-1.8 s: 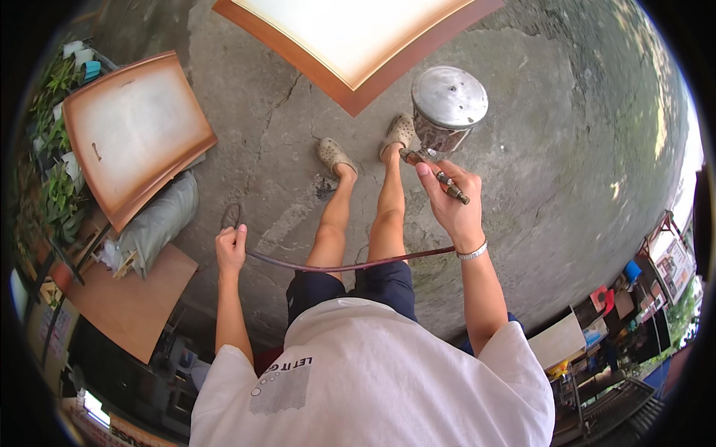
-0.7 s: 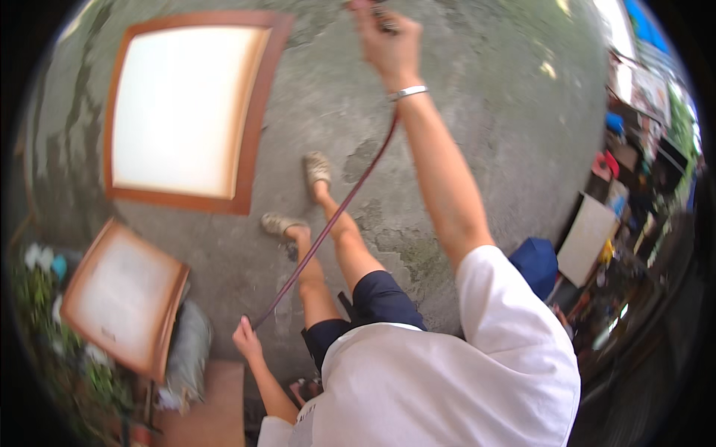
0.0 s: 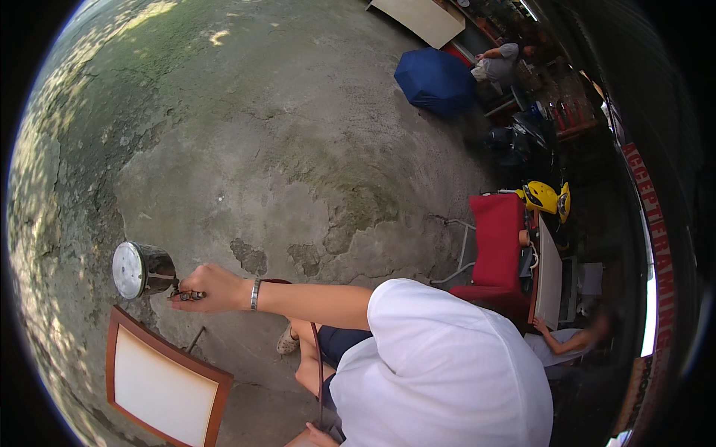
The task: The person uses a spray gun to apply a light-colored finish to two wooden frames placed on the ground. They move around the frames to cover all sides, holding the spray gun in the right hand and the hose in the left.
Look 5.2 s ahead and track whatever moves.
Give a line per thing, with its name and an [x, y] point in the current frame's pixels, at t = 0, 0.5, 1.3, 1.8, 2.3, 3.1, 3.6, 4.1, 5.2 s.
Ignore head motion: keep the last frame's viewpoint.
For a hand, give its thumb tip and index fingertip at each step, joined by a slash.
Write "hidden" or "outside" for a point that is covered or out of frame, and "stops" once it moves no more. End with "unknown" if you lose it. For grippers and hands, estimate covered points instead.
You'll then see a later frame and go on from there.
spray gun with metal paint cup: [158, 276] [407, 181] [550, 258] [564, 271] [555, 243] [201, 157] [85, 257] [66, 237] [192, 330]
dark red air hose: [319, 355] [348, 338] [465, 323] [453, 344] [453, 336] [360, 312] [279, 293] [241, 286] [348, 331]
left hand: [305, 411]/[321, 424] [302, 370]/[299, 393] [442, 329]/[421, 340] [432, 340]/[413, 355] [399, 379]/[389, 398] [329, 427]/[346, 430] [307, 408]/[329, 411] [303, 403]/[325, 404] [341, 415]/[361, 418]
right hand: [179, 307]/[187, 300] [414, 227]/[400, 227] [551, 277]/[540, 278] [566, 286]/[557, 286] [554, 263]/[546, 261] [227, 215]/[225, 205] [104, 275]/[112, 266] [77, 257]/[85, 251] [215, 340]/[215, 331]

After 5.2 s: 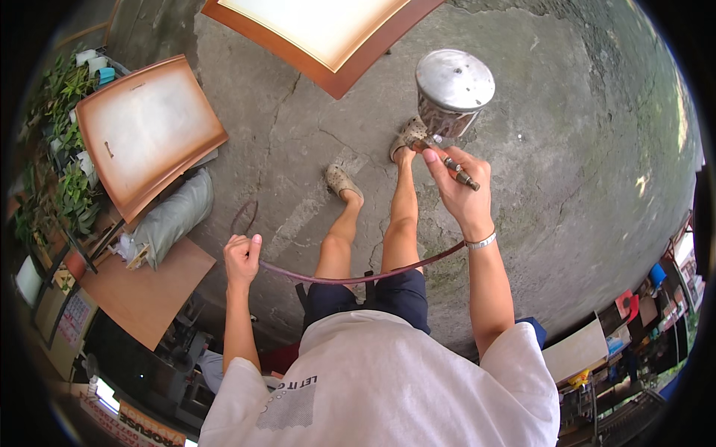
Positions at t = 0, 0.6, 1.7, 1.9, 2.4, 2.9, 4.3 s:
spray gun with metal paint cup: [446, 121] [575, 12] [469, 106] [423, 141] [554, 30] [612, 1] outside
dark red air hose: [360, 279] [434, 191] [352, 266] [344, 284] [406, 214] [446, 163] [395, 221]
left hand: [258, 234]/[249, 253] [274, 208]/[262, 231] [233, 214]/[226, 233] [236, 214]/[228, 233] [249, 210]/[239, 230] [277, 197]/[265, 218] [240, 201]/[233, 222]
right hand: [425, 153]/[431, 151] [553, 15]/[544, 24] [440, 135]/[442, 139] [403, 173]/[408, 173] [530, 40]/[523, 48] outside outside/[496, 14]

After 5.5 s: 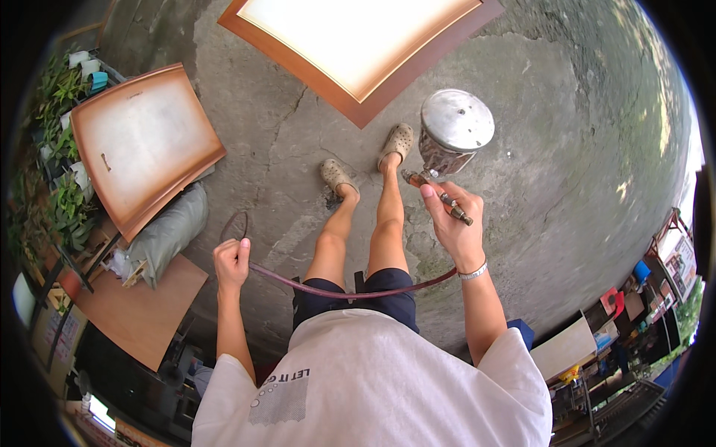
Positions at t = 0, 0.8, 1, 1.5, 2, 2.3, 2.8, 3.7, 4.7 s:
spray gun with metal paint cup: [445, 155] [608, 57] [608, 73] [472, 161] [541, 98] [596, 66] [574, 96] [503, 119] [539, 91]
dark red air hose: [354, 295] [442, 193] [438, 202] [359, 292] [401, 249] [444, 191] [411, 221] [393, 259] [413, 223]
left hand: [245, 237]/[237, 256] [281, 225]/[270, 245] [282, 221]/[269, 241] [256, 227]/[242, 248] [272, 226]/[257, 245] [290, 223]/[277, 243] [268, 225]/[255, 246] [295, 236]/[279, 255] [293, 236]/[281, 260]
right hand: [421, 188]/[426, 186] [584, 51]/[574, 50] [587, 67]/[575, 67] [454, 188]/[453, 187] [522, 112]/[514, 112] [578, 59]/[567, 66] [560, 94]/[543, 94] [488, 137]/[482, 138] [527, 92]/[516, 88]

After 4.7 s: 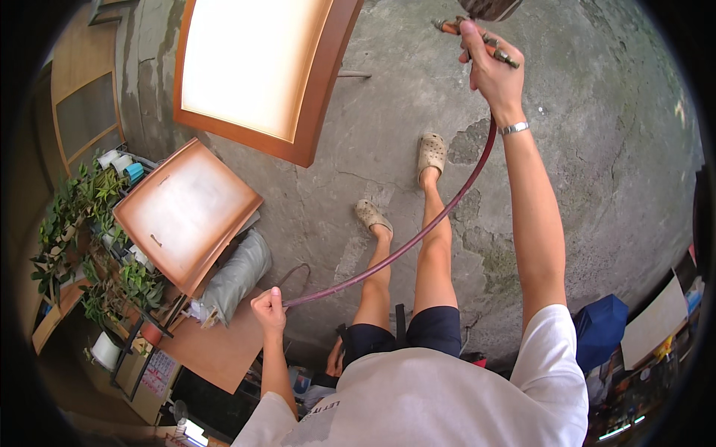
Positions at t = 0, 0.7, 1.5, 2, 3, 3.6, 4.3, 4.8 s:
spray gun with metal paint cup: [483, 13] [397, 136] outside [336, 210] outside [618, 18] hidden hidden
dark red air hose: [412, 242] [385, 320] [442, 234] [361, 342] [445, 188] [460, 247] [313, 241] [217, 188]
left hand: [273, 285]/[271, 306] [276, 299]/[275, 314] [292, 298]/[292, 312] [264, 302]/[265, 315] [331, 288]/[313, 295] [337, 300]/[322, 308] [220, 245]/[224, 247] [168, 204]/[173, 209]
right hand: [461, 25]/[456, 28] [379, 180]/[394, 174] outside [330, 252]/[342, 243] outside [590, 26]/[574, 35] unknown

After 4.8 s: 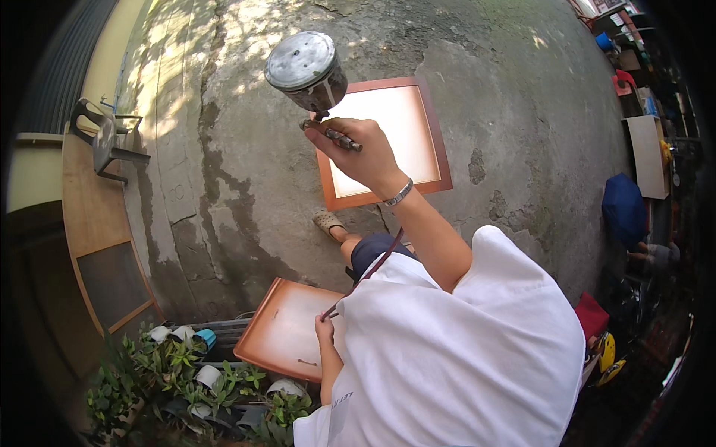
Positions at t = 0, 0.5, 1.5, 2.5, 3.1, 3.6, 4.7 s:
spray gun with metal paint cup: [318, 94] [198, 67] [115, 63] [60, 121] [46, 150] [103, 128] [272, 253]
dark red air hose: [376, 266] [297, 239] [209, 155] [189, 110] [157, 107] [168, 107] [242, 156]
left hand: [324, 309]/[327, 315] [233, 267]/[236, 274] [190, 187]/[193, 196] [238, 157]/[251, 164] [229, 63]/[238, 59] [229, 34]/[231, 31] [260, 93]/[262, 93]
right hand: [307, 135]/[315, 133] [183, 106]/[197, 101] [113, 79]/[127, 78] [64, 122]/[75, 119] [53, 142]/[60, 154] [115, 111]/[122, 121] [273, 236]/[276, 238]

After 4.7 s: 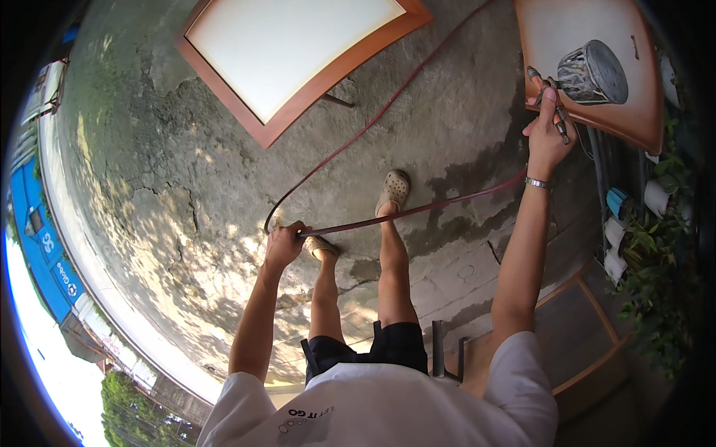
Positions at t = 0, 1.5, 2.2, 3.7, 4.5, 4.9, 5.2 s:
spray gun with metal paint cup: [573, 83] [385, 163] [335, 184] [447, 115] [484, 102] [425, 133] [393, 154]
dark red air hose: [412, 211] [311, 265] [304, 276] [351, 243] [352, 224] [323, 251] [311, 262]
left hand: [306, 232]/[306, 229] [239, 276]/[232, 270] [241, 284]/[234, 276] [267, 256]/[258, 250] [261, 259]/[252, 257] [244, 273]/[235, 269] [239, 277]/[231, 272]
right hand: [547, 86]/[538, 87] [358, 186]/[361, 181] [316, 209]/[320, 204] [429, 131]/[422, 133] [467, 95]/[456, 93] [398, 149]/[395, 146] [368, 172]/[365, 170]

